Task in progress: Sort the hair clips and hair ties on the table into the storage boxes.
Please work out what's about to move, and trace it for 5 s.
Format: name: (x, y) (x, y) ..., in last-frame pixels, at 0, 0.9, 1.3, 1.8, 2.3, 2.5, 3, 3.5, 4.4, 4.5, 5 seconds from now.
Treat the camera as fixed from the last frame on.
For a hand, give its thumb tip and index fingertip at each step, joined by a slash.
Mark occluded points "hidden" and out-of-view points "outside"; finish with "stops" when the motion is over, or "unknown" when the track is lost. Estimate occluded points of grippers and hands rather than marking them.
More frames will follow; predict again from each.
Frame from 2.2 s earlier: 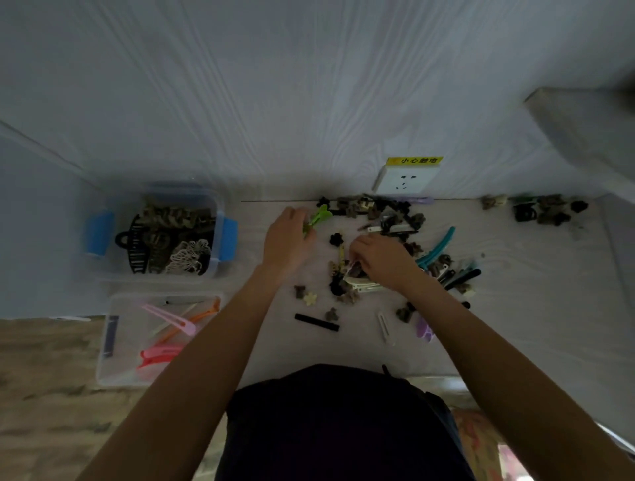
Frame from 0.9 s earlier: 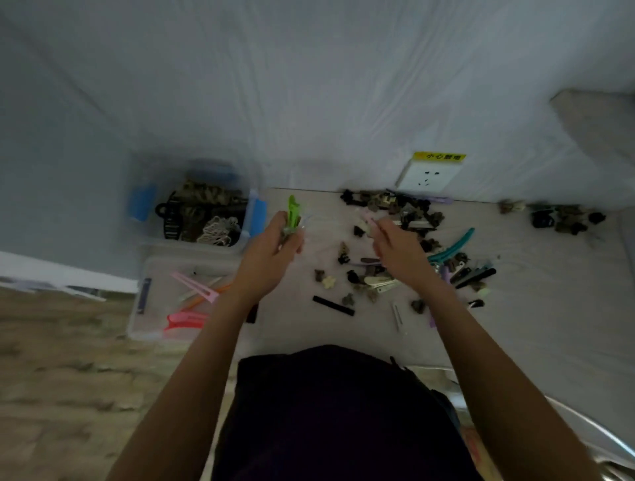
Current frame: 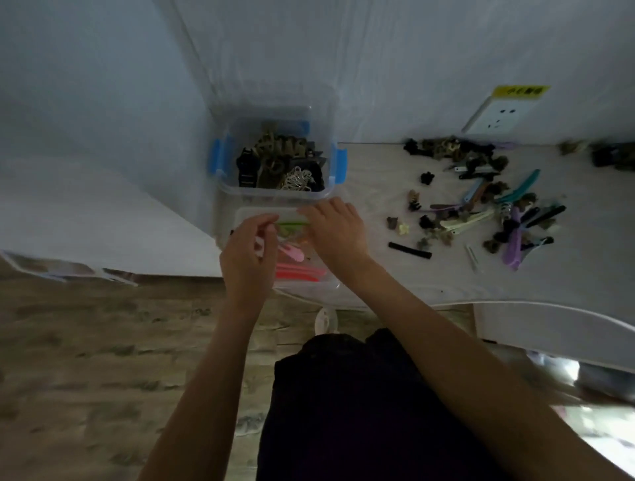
straight black hair clip: (410, 250) (411, 264) (479, 226) (467, 219) (469, 219) (469, 228) (468, 196) (453, 169) (318, 244) stops
purple long hair clip: (514, 243) (514, 243) (524, 222) (531, 213) (537, 231) (523, 237) (544, 209) (521, 203) (311, 216) (278, 231) (286, 252)
cream long hair clip: (466, 221) (466, 221) (466, 221) (475, 210) (475, 210) (474, 221) (476, 195) (464, 167) (298, 244) (280, 251) (283, 250)
left hand: (268, 224)/(273, 216) (414, 267)/(406, 258) (476, 229)/(476, 216) (463, 213)/(465, 197) (461, 216)/(456, 204) (455, 230)/(456, 222) (468, 205)/(454, 205) (462, 175)/(457, 187) (275, 243)/(275, 233) (261, 252)/(262, 245) (412, 228)/(417, 209)
right hand: (307, 239)/(308, 221) (501, 255)/(494, 248) (514, 237)/(520, 225) (529, 225)/(531, 214) (546, 244)/(545, 242) (540, 259)/(540, 246) (547, 223)/(550, 219) (516, 214)/(514, 217) (314, 220)/(313, 215) (294, 229)/(292, 220) (465, 237)/(460, 230)

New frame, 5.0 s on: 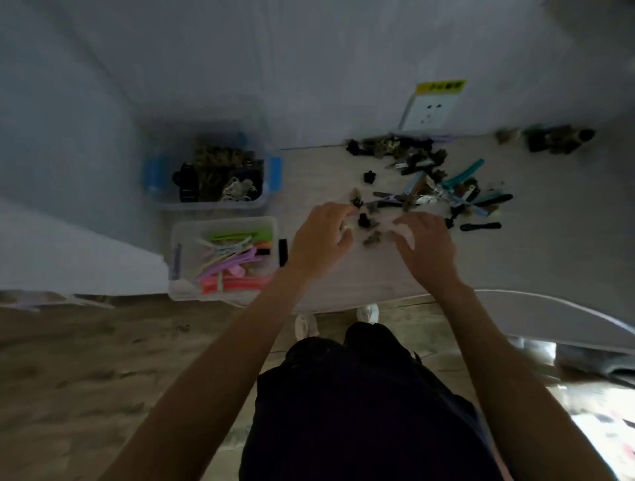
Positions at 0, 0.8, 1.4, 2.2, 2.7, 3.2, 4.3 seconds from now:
teal long hair clip: (463, 174) (463, 174) (463, 174) (455, 180) (471, 174) (478, 190) (471, 170)
bunch of lilac, brown and black slim clips: (389, 199) (388, 199) (383, 190) (423, 176) (426, 177) (429, 191) (393, 187)
left hand: (348, 228)/(352, 209) (378, 203)/(375, 193) (373, 196)/(368, 187) (423, 179)/(412, 183) (438, 186)/(421, 176) (434, 189)/(424, 181) (400, 192)/(389, 184)
right hand: (401, 232)/(399, 226) (433, 194)/(422, 182) (431, 178)/(422, 174) (458, 183)/(453, 175) (476, 176)/(478, 177) (478, 198)/(485, 199) (465, 176)/(470, 171)

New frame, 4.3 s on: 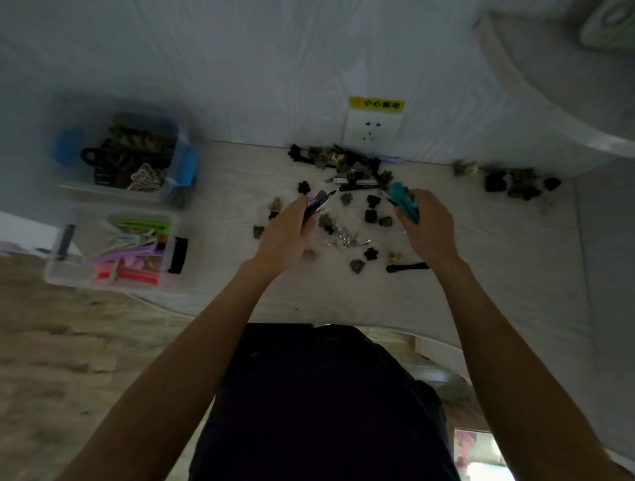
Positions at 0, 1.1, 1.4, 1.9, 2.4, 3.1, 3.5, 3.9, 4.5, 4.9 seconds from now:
teal long hair clip: (403, 200) (128, 215) (108, 240) (114, 250) (119, 260) stops
bunch of lilac, brown and black slim clips: (317, 203) (123, 253) (129, 253) (139, 254) (149, 254) hidden hidden hidden hidden hidden
bunch of black pointed hair clips: hidden hidden hidden (357, 187) (357, 187) (354, 185) (352, 201) (370, 190) (368, 173) (376, 201)
lilac slim hair clip: (392, 160) (392, 160) (392, 160) (392, 160) (392, 160) (392, 160) (392, 160) (392, 160) (382, 168) (376, 173)
left hand: (315, 211)/(311, 200) (98, 263)/(106, 242) (54, 259)/(58, 248) (103, 240)/(113, 229) (322, 250)/(334, 227) (319, 229)/(321, 213) (314, 199)/(317, 184) (337, 175)/(341, 171) (322, 185)/(327, 179) (343, 168)/(349, 162)
right hand: (395, 206)/(404, 201) (118, 229)/(139, 232) (101, 253)/(120, 239) (162, 240)/(160, 227) (359, 265)/(377, 250) (368, 193)/(362, 176) (365, 198)/(365, 185) (382, 198)/(380, 191) (373, 182)/(381, 164) (381, 203)/(391, 183)

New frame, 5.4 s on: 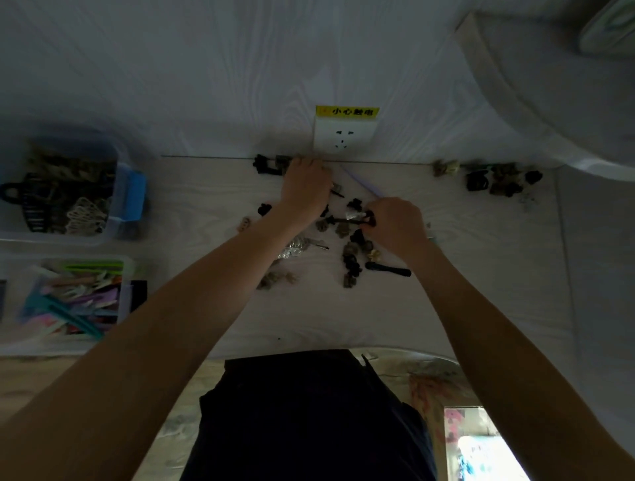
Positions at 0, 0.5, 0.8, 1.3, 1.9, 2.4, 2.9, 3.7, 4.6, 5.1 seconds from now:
black hair clip with rounded ends: (388, 269) (388, 269) (388, 269) (399, 272) (383, 268) (351, 251) (173, 255) hidden hidden hidden
bunch of black pointed hair clips: (355, 219) (354, 180) (398, 198) (449, 248) (431, 229) (425, 225) (264, 232) (70, 289) (86, 298) (86, 298)
lilac slim hair clip: (362, 182) (376, 189) (386, 194) hidden hidden hidden hidden hidden hidden hidden
small white hair clip: hidden hidden hidden hidden hidden hidden hidden (278, 386) (387, 294) (368, 278)
left hand: (328, 182)/(324, 173) (283, 190)/(274, 195) (317, 220)/(308, 219) (392, 266)/(385, 249) (378, 270)/(365, 280) (340, 253)/(327, 275) (156, 265)/(159, 259) outside (282, 261)/(282, 231) (272, 259)/(268, 251)
right hand: (365, 219)/(374, 223) (354, 183)/(369, 184) (392, 200)/(403, 210) (443, 254)/(453, 257) (431, 236)/(440, 226) (423, 238)/(435, 240) (256, 246)/(268, 253) (74, 310)/(68, 271) (371, 305)/(374, 301) (376, 287)/(371, 273)

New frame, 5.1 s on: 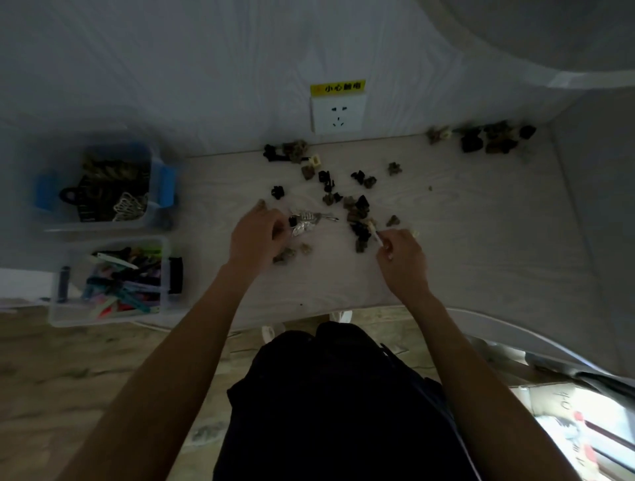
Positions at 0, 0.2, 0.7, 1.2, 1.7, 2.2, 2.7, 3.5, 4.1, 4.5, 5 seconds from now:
small white hair clip: (375, 234) (373, 229) (381, 223) (347, 208) (126, 255) (107, 253) hidden hidden hidden hidden hidden
handful of small claw clips: hidden hidden hidden hidden (270, 239) (270, 239) (270, 239) (278, 241) (293, 252) (283, 247) (281, 236)
left hand: (288, 232)/(284, 226) (277, 232)/(278, 229) (368, 238)/(364, 210) (318, 228)/(317, 210) (95, 294)/(88, 278) (95, 296)/(91, 275) (82, 296)/(83, 287) (297, 258)/(263, 199) (291, 260)/(281, 236) (275, 253)/(272, 241) (272, 243)/(274, 228)
right hand: (386, 247)/(380, 236) (383, 239)/(380, 237) (390, 234)/(386, 230) (361, 217)/(357, 212) (134, 257)/(137, 250) (162, 286)/(146, 280) (125, 292)/(104, 271) (362, 264)/(386, 224) (298, 263)/(300, 232) (288, 259)/(293, 242) (283, 245)/(291, 225)

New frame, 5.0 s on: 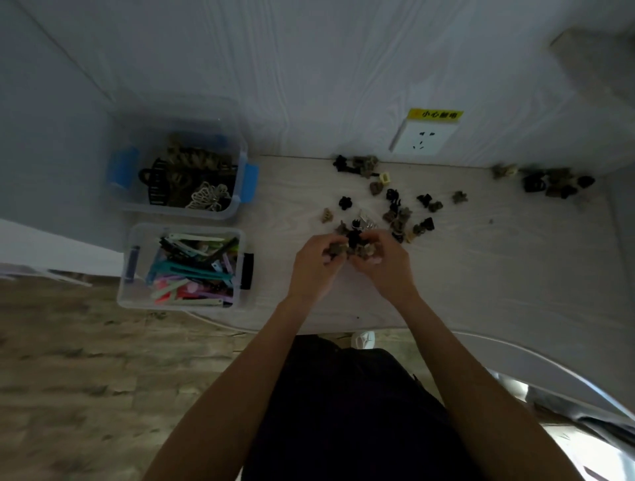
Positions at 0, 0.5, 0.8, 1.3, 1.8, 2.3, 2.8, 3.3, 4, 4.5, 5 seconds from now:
handful of small claw clips: (352, 247) (199, 178) (193, 182) (213, 195) hidden hidden hidden hidden hidden hidden hidden
cluster of black and brown flower claw clips: (554, 182) (554, 182) (554, 182) (554, 182) (554, 182) (541, 180) (458, 195) (386, 217) (381, 236) stops
mint green small hair clip: hidden hidden hidden hidden hidden hidden hidden hidden (386, 192) (374, 186) (362, 179)
thin pink wire hair clip: hidden hidden hidden hidden hidden hidden hidden hidden (405, 218) (409, 206) (429, 223)
left hand: (342, 253)/(345, 238) (198, 184)/(191, 168) (188, 191)/(182, 168) (363, 224)/(364, 207) (463, 237)/(465, 206) (484, 205)/(480, 175) (451, 198)/(444, 165) (379, 225)/(354, 196) (369, 198)/(368, 188) (373, 190)/(376, 181) (358, 185)/(354, 190)
right hand: (351, 256)/(361, 237) (207, 188)/(214, 163) (208, 192)/(201, 152) (391, 236)/(388, 228) (535, 239)/(549, 221) (556, 170)/(555, 169) (450, 209)/(453, 181) (393, 204)/(389, 190) (418, 227)/(416, 208) (419, 221)/(419, 209) (439, 228)/(445, 233)

